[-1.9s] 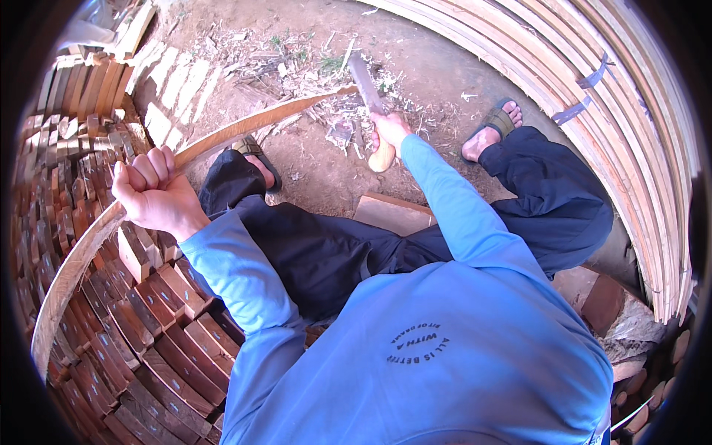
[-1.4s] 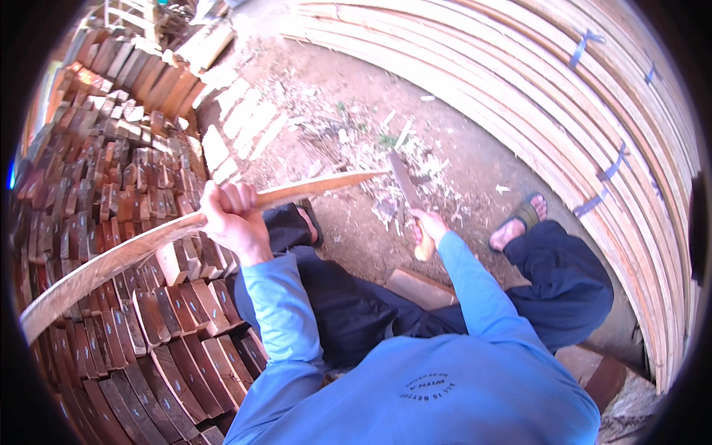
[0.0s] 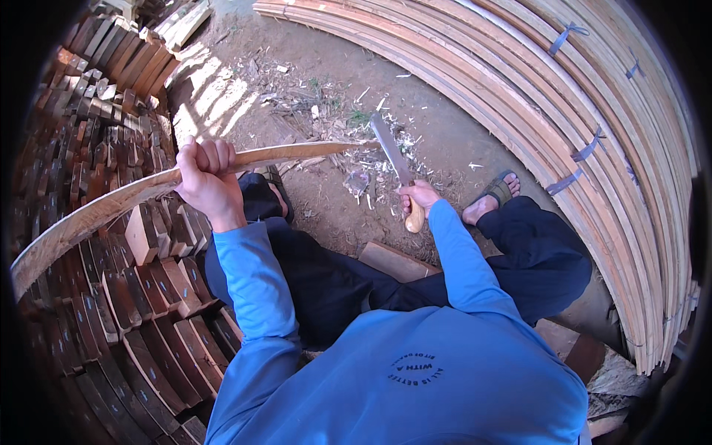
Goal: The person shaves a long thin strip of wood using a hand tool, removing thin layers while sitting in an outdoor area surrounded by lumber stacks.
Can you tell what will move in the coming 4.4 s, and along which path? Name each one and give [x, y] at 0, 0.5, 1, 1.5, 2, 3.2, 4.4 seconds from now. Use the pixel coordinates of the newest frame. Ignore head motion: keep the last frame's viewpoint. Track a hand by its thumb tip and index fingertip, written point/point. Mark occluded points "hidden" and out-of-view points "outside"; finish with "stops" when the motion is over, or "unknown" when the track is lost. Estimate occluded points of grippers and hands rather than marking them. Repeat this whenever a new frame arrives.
long thin wooden strip: [228, 162] [241, 155] stops
right hand: [397, 191]/[402, 191] [393, 190]/[398, 190] [390, 196]/[394, 197] [394, 188]/[398, 188] [392, 189]/[395, 190] [385, 185]/[389, 186] [379, 195]/[381, 196]

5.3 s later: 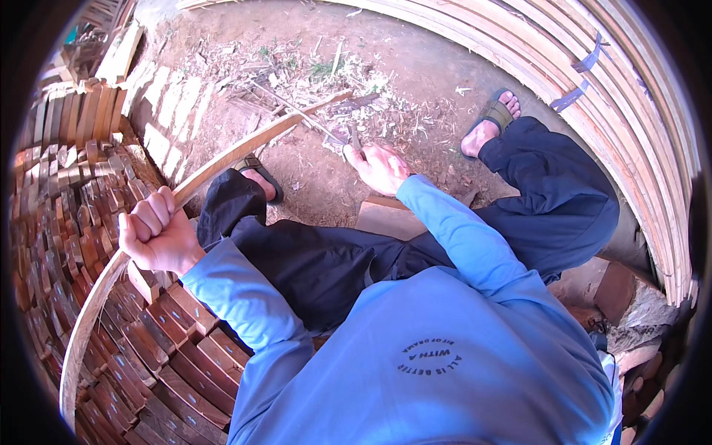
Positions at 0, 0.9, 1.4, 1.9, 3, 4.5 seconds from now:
machete with wooden handle: [323, 130] [359, 129] [324, 127] [355, 125] [352, 131] [324, 125]
right hand: [348, 154]/[370, 168] [372, 137]/[391, 166] [354, 141]/[375, 155] [367, 133]/[388, 159] [357, 135]/[380, 164] [354, 138]/[376, 155]

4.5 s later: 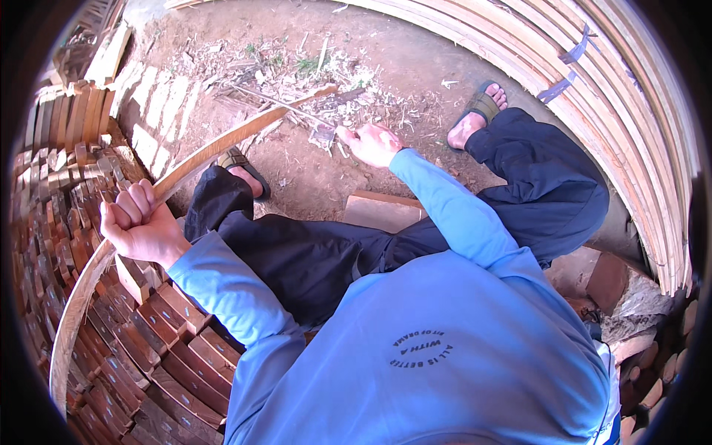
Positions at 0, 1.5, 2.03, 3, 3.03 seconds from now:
long thin wooden strip: [162, 188] [167, 179] [166, 170] hidden hidden
machete with wooden handle: [311, 118] [340, 112] [350, 109] [420, 78] [420, 78]
left hand: [104, 202]/[128, 231] [108, 197]/[132, 223] [103, 186]/[127, 215] unknown
right hand: [341, 131]/[363, 148] [352, 122]/[368, 133] [347, 120]/[363, 136] [406, 98]/[411, 110] [406, 99]/[411, 110]

